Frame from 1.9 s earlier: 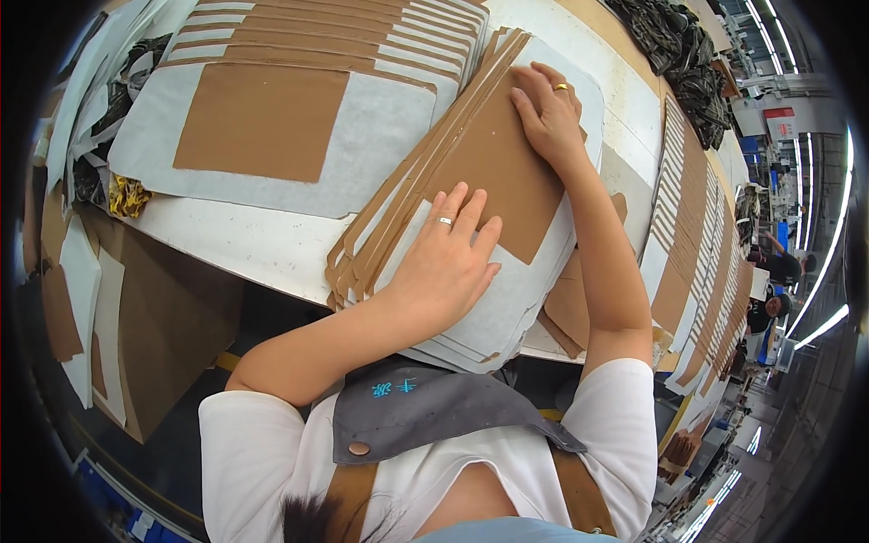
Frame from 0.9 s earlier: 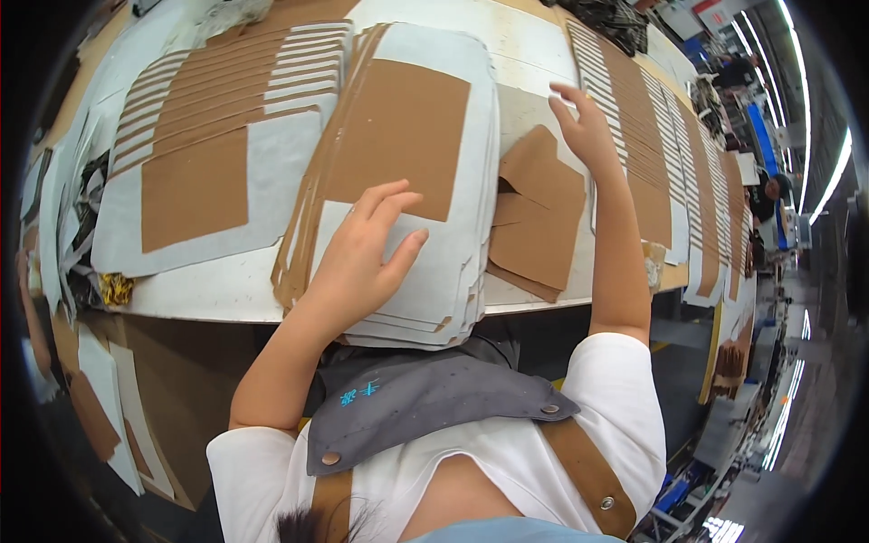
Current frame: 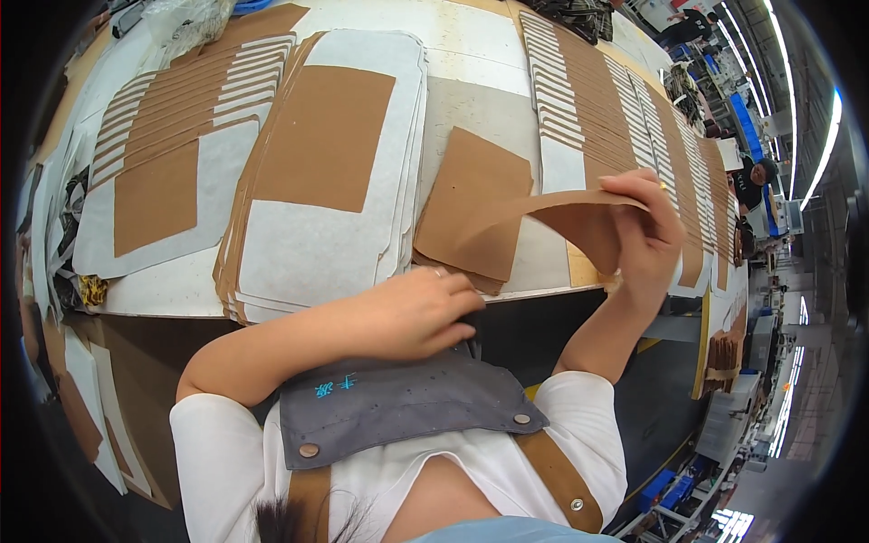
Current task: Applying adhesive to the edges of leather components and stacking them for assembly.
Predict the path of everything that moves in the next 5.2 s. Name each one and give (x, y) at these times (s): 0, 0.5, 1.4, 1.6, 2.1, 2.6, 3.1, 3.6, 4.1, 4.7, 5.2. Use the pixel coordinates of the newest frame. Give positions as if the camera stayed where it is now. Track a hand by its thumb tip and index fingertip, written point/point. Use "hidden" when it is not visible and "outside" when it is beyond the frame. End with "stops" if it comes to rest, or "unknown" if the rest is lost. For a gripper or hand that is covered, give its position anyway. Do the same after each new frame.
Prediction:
glue squeeze bottle: (616, 255) (616, 255) (616, 255) (616, 255) (616, 255) (616, 255) (616, 255) (625, 244) (409, 35) (359, 14) (329, 8)
brown leather patch: (570, 217) (481, 207) (482, 207) (496, 212) (540, 202) (492, 209) (472, 208) stops
stack of brown leather patches: (472, 208) (472, 208) (480, 211) (495, 215) (540, 204) (492, 212) (462, 214) stops
left hand: (465, 329)/(474, 299) (473, 324)/(479, 300) (456, 308)/(459, 278) (450, 267)/(455, 203) (448, 256)/(444, 200) (445, 288)/(456, 254) (371, 266)/(388, 235) (245, 177)/(257, 160) (262, 201)/(267, 182) (284, 232)/(284, 219) (281, 230)/(281, 217)
right hand: (612, 198)/(605, 180) (471, 144)/(465, 135) (479, 177)/(484, 163) (495, 187)/(495, 173) (561, 186)/(558, 158) (531, 190)/(543, 172) (638, 216)/(644, 217) (623, 229)/(631, 243) (481, 30)/(457, 31) (402, 2)/(399, 17) outside/(381, 1)

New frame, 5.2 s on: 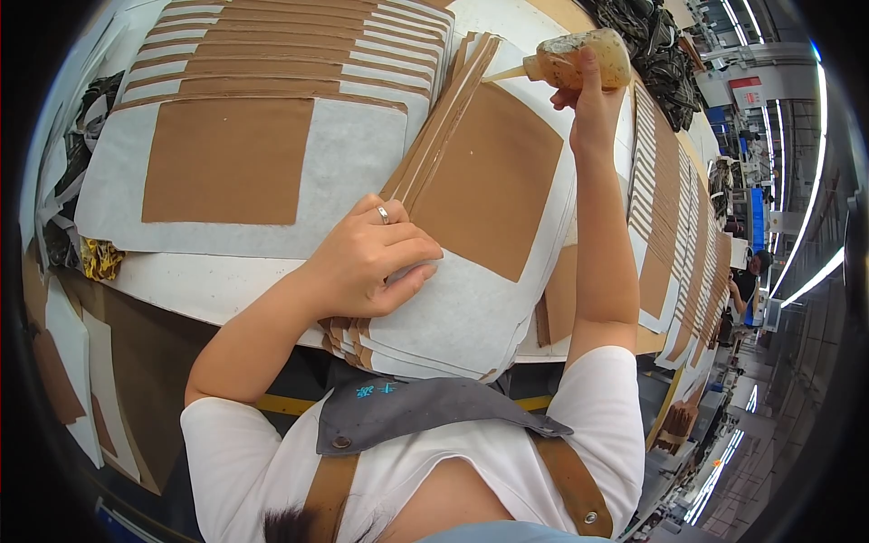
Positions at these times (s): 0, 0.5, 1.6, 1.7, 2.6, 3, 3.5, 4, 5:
glue squeeze bottle: (580, 61) (573, 62) (512, 159) (512, 159) (566, 156) (670, 259) (628, 322) stops
white panels with brown patch: (479, 210) (479, 210) (479, 210) (479, 210) (479, 210) (479, 210) (479, 210) (480, 205) (551, 230)
left hand: (422, 270)/(430, 259) (423, 268)/(431, 258) (383, 191)/(387, 182) (383, 190)/(387, 182) (360, 162)/(366, 153) (333, 141)/(341, 124) (347, 156)/(361, 128) (412, 377)/(414, 363) (812, 173)/(710, 175)
right hand: (587, 50)/(581, 53) (581, 48)/(573, 52) (521, 155)/(528, 130) (518, 157)/(529, 130) (614, 143)/(557, 133) (677, 256)/(680, 243) (499, 346)/(511, 307) (448, 297)/(443, 287) (600, 235)/(546, 209)

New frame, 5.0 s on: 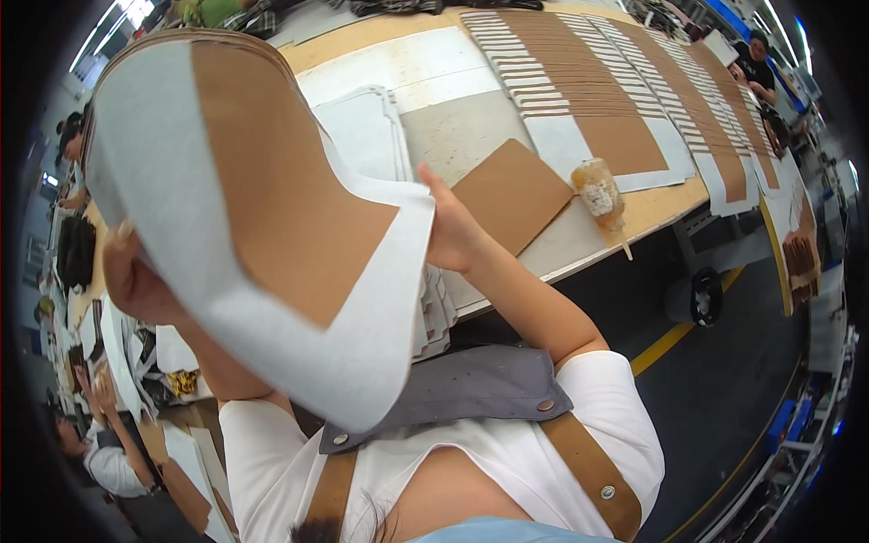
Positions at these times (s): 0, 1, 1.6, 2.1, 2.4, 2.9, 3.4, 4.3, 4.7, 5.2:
glue squeeze bottle: (599, 197) (599, 197) (599, 197) (600, 201) (608, 233) (650, 186) (451, 80) (425, 85) (467, 84) (500, 65)
white panels with brown patch: (265, 224) (621, 161) (619, 157) (628, 154) (622, 156) stops
white panels with brown edge: (364, 136) (364, 136) (364, 136) (364, 136) (364, 136) (364, 136) (364, 136) (332, 240) (342, 237) (339, 236)
left hand: (122, 240)/(143, 230) (564, 141)/(553, 125) (557, 152)/(528, 126) (562, 154)/(568, 151) (553, 160)/(559, 155) (537, 197)/(534, 195) (332, 270)/(330, 261) (370, 328)/(373, 311) (383, 349)/(385, 312) (368, 335)/(367, 320)
right hand: (422, 165)/(373, 189) (678, 178)/(688, 172) (687, 164)/(699, 166) (587, 209)/(607, 199) (618, 237)/(607, 235) (673, 193)/(643, 174) (483, 68)/(462, 64) (458, 62)/(440, 70) (500, 61)/(476, 66) (532, 47)/(497, 53)

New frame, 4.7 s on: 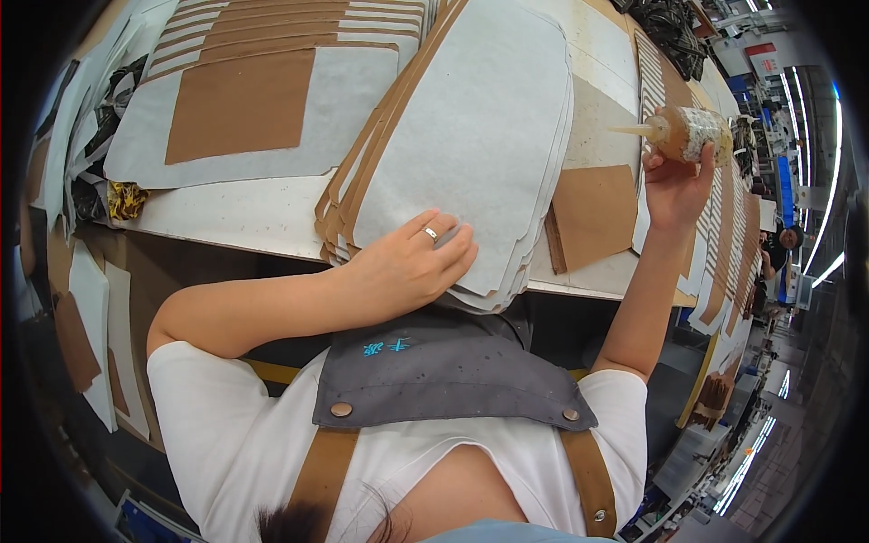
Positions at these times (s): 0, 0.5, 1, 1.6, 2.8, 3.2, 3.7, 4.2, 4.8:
glue squeeze bottle: (687, 136) (711, 148) (636, 70) (587, 9) outside outside outside (518, 17) (498, 68)
white panels with brown edge: (468, 136) (483, 137) (485, 148) (491, 158) stops
left hand: (431, 278)/(468, 243) (466, 269)/(485, 256) (466, 309)/(460, 297) (434, 136)/(437, 121) unknown
right hand: (709, 142)/(684, 119) (731, 159)/(696, 123) (660, 69)/(627, 64) (591, 3)/(579, 7) outside outside outside outside/(516, 11) (492, 58)/(503, 61)

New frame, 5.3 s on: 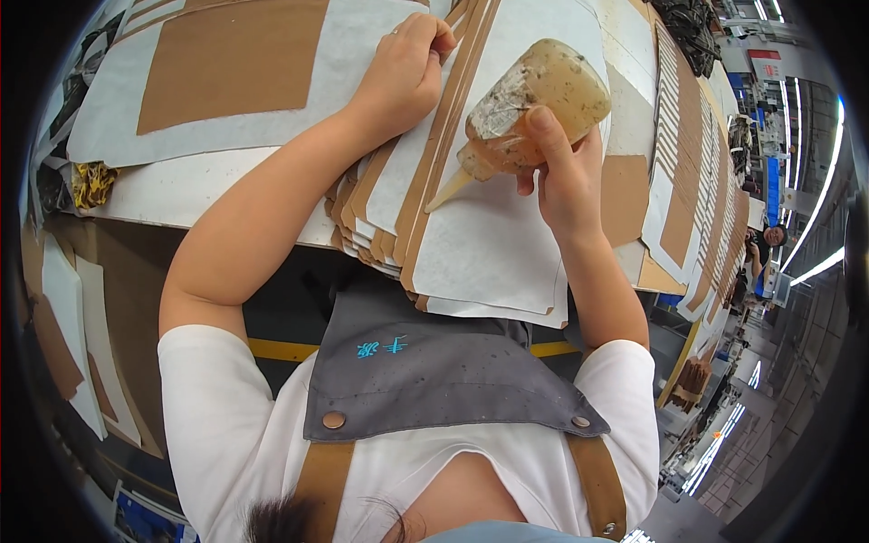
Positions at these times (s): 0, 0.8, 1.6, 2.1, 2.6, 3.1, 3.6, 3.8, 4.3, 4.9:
glue squeeze bottle: (534, 109) (547, 117) outside outside outside (581, 12) (555, 86) (538, 129) (513, 216) (744, 242)
left hand: (429, 51)/(444, 43) (430, 50)/(443, 44) (418, 61)/(434, 53) (417, 60)/(435, 53) (418, 58)/(435, 52) (419, 56)/(436, 49) (426, 51)/(438, 43) (427, 47)/(440, 40) (424, 39)/(435, 31) (386, 18)/(394, 8)
right hand: (534, 106)/(538, 91) (608, 94)/(527, 91) outside outside outside (576, 7)/(567, 13) (544, 87)/(549, 71) (523, 136)/(535, 97) (520, 198)/(506, 144) (754, 240)/(740, 218)

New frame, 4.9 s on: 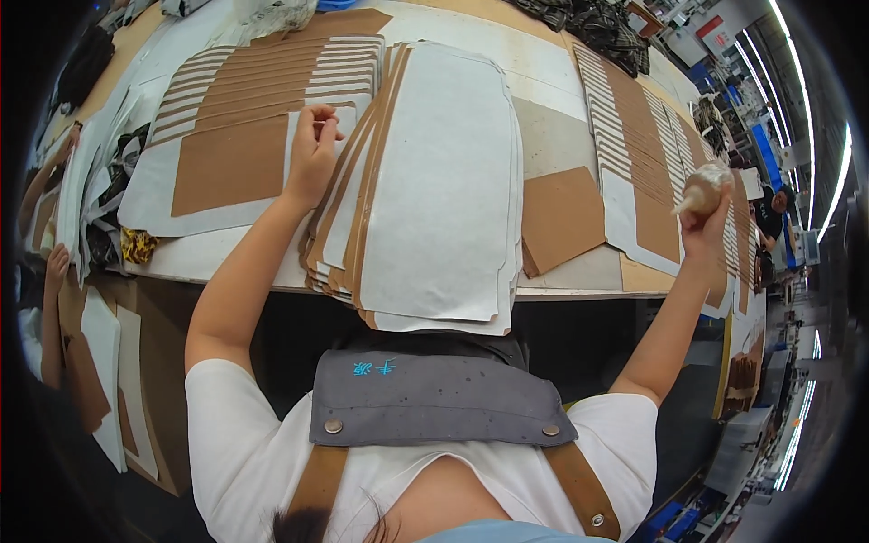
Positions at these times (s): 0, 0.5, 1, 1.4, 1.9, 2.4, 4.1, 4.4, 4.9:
glue squeeze bottle: (706, 190) (679, 230) (650, 265) hidden hidden hidden hidden hidden hidden
brown leather patch: (562, 220) (562, 220) (563, 205) (612, 187) (526, 181) (473, 196) (434, 156) (434, 158) (424, 158)
left hand: (329, 122)/(333, 113) (367, 129)/(371, 116) (424, 191)/(433, 173) (458, 212)/(470, 190) (463, 214)/(459, 164) (427, 240)/(435, 216) (402, 214)/(405, 195) stops
right hand: (723, 187)/(702, 175) (614, 242)/(635, 226) (533, 227)/(536, 222) (629, 190)/(620, 177) (598, 120)/(571, 110) (493, 123)/(485, 120) (443, 95)/(435, 80) (444, 97)/(427, 83) (442, 111)/(423, 92)

